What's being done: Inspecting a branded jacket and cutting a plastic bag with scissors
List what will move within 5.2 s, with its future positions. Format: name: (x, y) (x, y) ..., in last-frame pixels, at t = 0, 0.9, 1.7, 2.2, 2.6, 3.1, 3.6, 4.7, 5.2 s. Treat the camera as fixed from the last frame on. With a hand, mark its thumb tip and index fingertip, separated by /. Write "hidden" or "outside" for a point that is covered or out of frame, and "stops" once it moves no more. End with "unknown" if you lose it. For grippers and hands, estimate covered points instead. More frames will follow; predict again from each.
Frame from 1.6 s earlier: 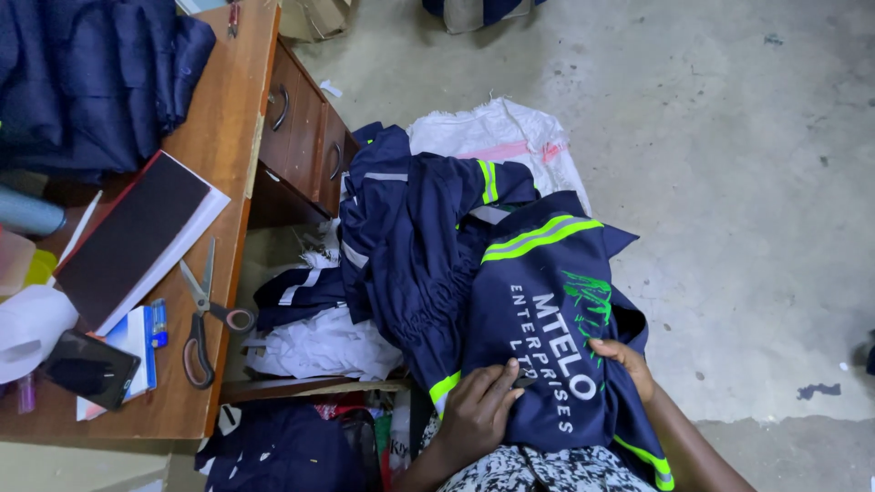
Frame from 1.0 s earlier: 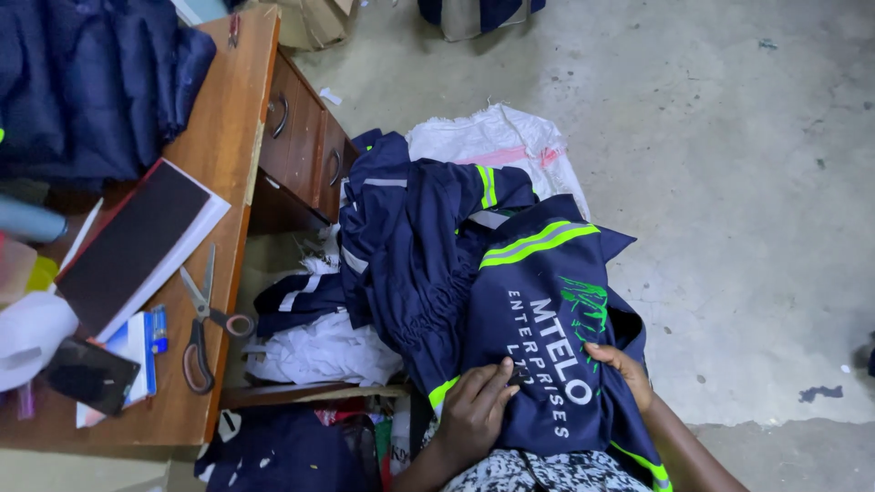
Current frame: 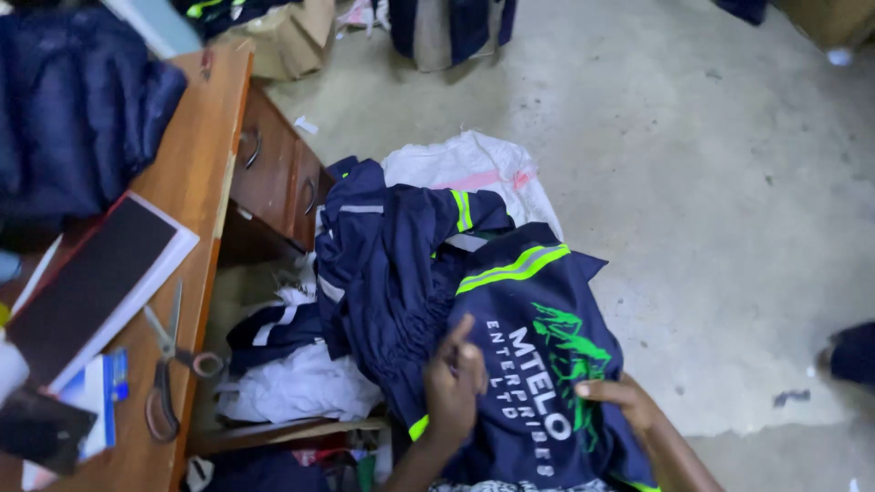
small purple thread snips: (455, 364) (511, 369) (512, 367) (508, 372) (518, 383) (519, 381) (512, 384) (520, 399) (525, 391)
left hand: (476, 344)/(477, 314) (515, 381)/(511, 346) (513, 373)/(507, 344) (516, 379)/(511, 346) (520, 390)/(519, 359) (519, 389)/(518, 358) (514, 384)/(516, 358) (527, 406)/(525, 373) (524, 398)/(525, 373)
right hand: (578, 384)/(561, 355) (580, 386)/(570, 367) (579, 396)/(574, 380) (579, 388)/(573, 374) (581, 393)/(574, 372) (580, 394)/(571, 374) (576, 399)/(572, 377) (577, 390)/(572, 367) (579, 390)/(571, 367)

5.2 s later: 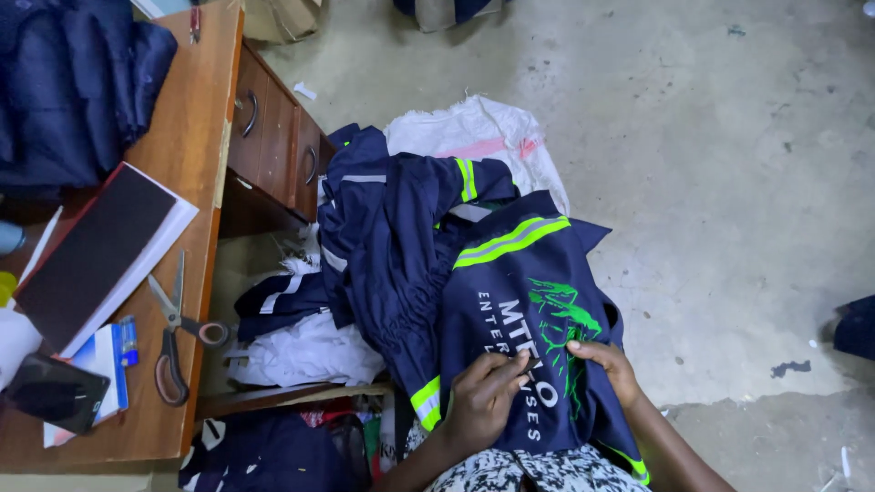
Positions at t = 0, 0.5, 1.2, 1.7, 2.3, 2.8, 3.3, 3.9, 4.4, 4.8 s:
small purple thread snips: (524, 369) (522, 370) (501, 370) (521, 388) (544, 407) (522, 334) (510, 330) (521, 349) (521, 348) (517, 341)
left hand: (523, 376)/(524, 352) (525, 373)/(525, 346) (519, 371)/(510, 333) (464, 338)/(455, 303) (523, 406)/(569, 389) (526, 346)/(519, 301) (516, 337)/(512, 310) (524, 356)/(523, 331) (520, 352)/(521, 333) (518, 348)/(518, 329)
right hand: (576, 369)/(569, 347) (576, 370)/(570, 346) (558, 415)/(540, 378) (555, 372)/(541, 360) (557, 343)/(539, 330) (568, 344)/(553, 315) (591, 349)/(553, 328) (582, 335)/(558, 334) (583, 336)/(578, 331) (581, 340)/(576, 336)

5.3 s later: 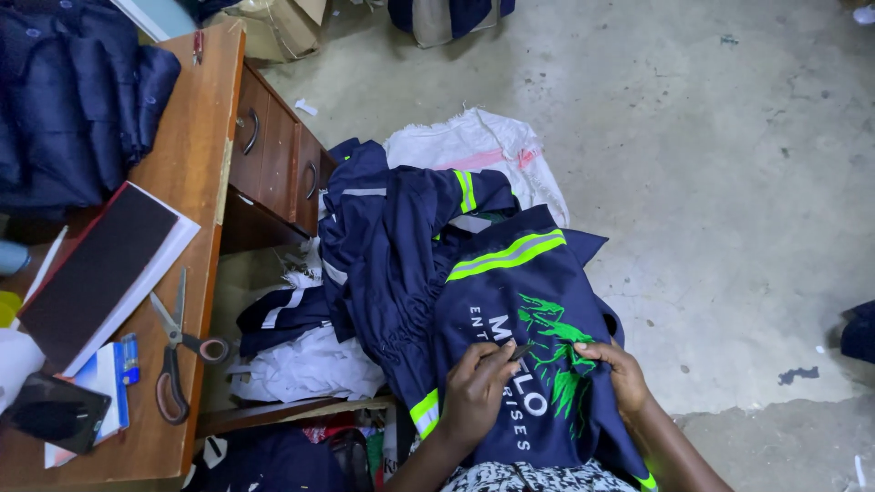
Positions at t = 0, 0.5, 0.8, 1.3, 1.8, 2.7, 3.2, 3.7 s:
small purple thread snips: (515, 354) (515, 370) (521, 361) (518, 366) (518, 370) (534, 387) (482, 348) hidden
left hand: (517, 364)/(514, 343) (532, 376)/(517, 350) (531, 372)/(521, 350) (528, 372)/(515, 351) (528, 375)/(515, 352) (545, 391)/(540, 364) (506, 358)/(516, 340) (470, 345)/(467, 322)
right hand: (584, 361)/(581, 348) (579, 362)/(574, 351) (582, 362)/(574, 352) (581, 363)/(575, 352) (587, 365)/(580, 352) (580, 350)/(560, 333) (594, 408)/(556, 369) (580, 360)/(562, 340)

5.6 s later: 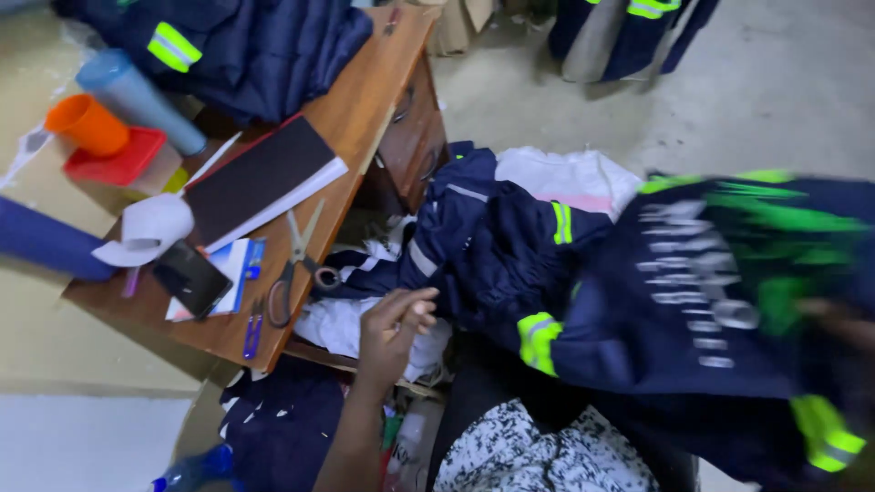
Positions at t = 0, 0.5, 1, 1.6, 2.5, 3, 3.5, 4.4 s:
navy jacket with logo and reflective stripes: (697, 294) (550, 331) (549, 345) (560, 341) (558, 332) (545, 330) (554, 332) (544, 311)
white translucent sheet with green logo: hidden (523, 367) (518, 371) (528, 370) (586, 312) (573, 321) (601, 334) (594, 357)
left hand: (420, 304)/(433, 292) (504, 363)/(511, 363) (507, 344)/(483, 311) (492, 328)/(486, 330) (553, 434)/(546, 438) (544, 370)/(547, 368) (567, 371)/(577, 373) (505, 366)/(513, 371)
right hand: (768, 329)/(807, 233) (488, 444)/(487, 418) (559, 421)/(560, 424) (548, 410)/(552, 376) (650, 281)/(659, 296) (621, 351)/(649, 336) (717, 338)/(707, 359) (649, 386)/(647, 373)

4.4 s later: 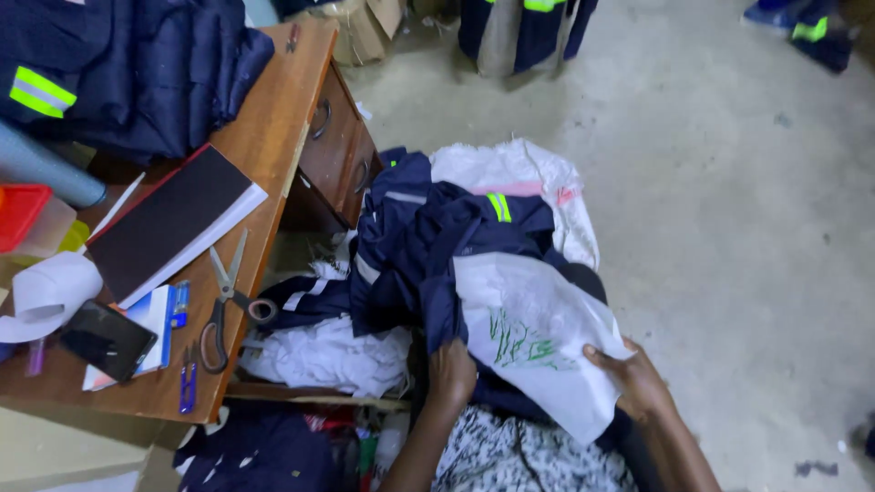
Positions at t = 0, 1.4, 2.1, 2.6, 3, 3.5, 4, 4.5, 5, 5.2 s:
navy jacket with logo and reflective stripes: (485, 301) (485, 294) (488, 293) (484, 275) (471, 274) (453, 292) (461, 285) (456, 291) stops
large black-handled scissors: (227, 294) (227, 294) (227, 294) (227, 294) (227, 294) (227, 294) (226, 296) (242, 301) (452, 408) (451, 431)
white translucent sheet with green logo: (536, 335) (519, 353) (526, 342) (522, 341) (542, 352) (545, 331) (554, 323) stops
left hand: (460, 361)/(468, 364) (466, 319)/(464, 320) (456, 330)/(459, 331) (440, 341)/(453, 338) (474, 365)/(469, 378) (292, 309)/(284, 310) (237, 316)/(215, 318) (251, 326)/(235, 335) (438, 469)/(432, 468) (432, 491)/(433, 489)
right hand: (586, 351)/(585, 339) (577, 364)/(573, 363) (586, 351)/(592, 353) (592, 338)/(610, 310) (451, 426)/(465, 377) (475, 345)/(474, 355) (509, 353)/(496, 331) (494, 332)/(491, 349) (493, 341)/(497, 315) (496, 327)/(491, 315)

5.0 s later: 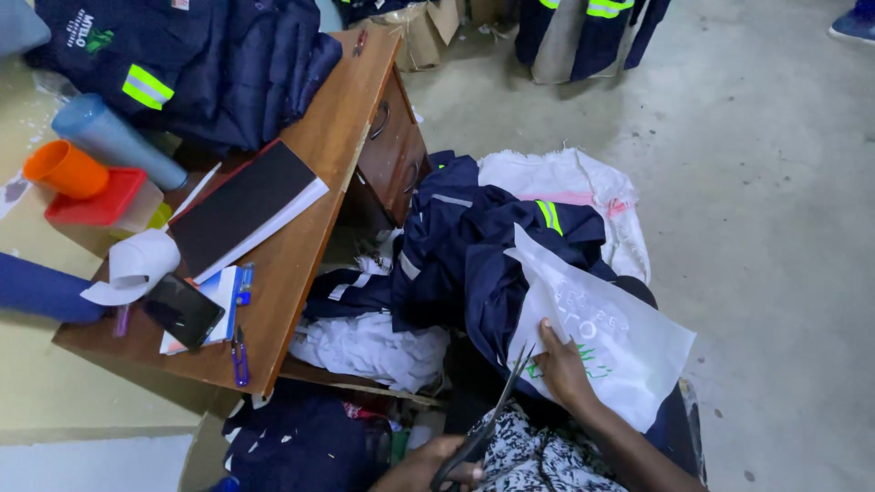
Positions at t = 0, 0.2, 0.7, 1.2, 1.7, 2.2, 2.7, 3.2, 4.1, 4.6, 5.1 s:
navy jacket with logo and reflective stripes: (513, 294) (513, 295) (515, 291) (509, 291) (517, 289) (520, 283) (520, 291) (521, 283) (534, 274) (523, 276) (540, 289)
large black-handled scissors: (498, 409) (494, 432) (509, 387) (513, 362) (477, 345) (483, 364) (503, 359) (509, 357) (478, 318) (538, 283) (571, 306)
white translucent sheet with green logo: (595, 333) (603, 334) (603, 345) (597, 346) (599, 355) (596, 359) (593, 366) (594, 359) (597, 358) (588, 365) (600, 387)
left hand: (481, 468)/(474, 466) (472, 489)/(472, 487) (506, 433)/(498, 438) (517, 400)/(513, 406) (446, 376)/(447, 368) (443, 397)/(444, 392) (471, 400)/(459, 397) (487, 388)/(471, 384) (441, 340)/(443, 328) (527, 324)/(512, 299) (560, 349)/(546, 315)
right hand: (539, 347)/(545, 322) (547, 333)/(540, 320) (545, 336)/(533, 333) (532, 349)/(523, 357) (566, 342)/(550, 337) (558, 306)/(580, 323) (559, 334)/(580, 357) (545, 340)/(577, 368) (566, 295)/(561, 318) (567, 335)/(559, 350) (599, 385)/(598, 398)

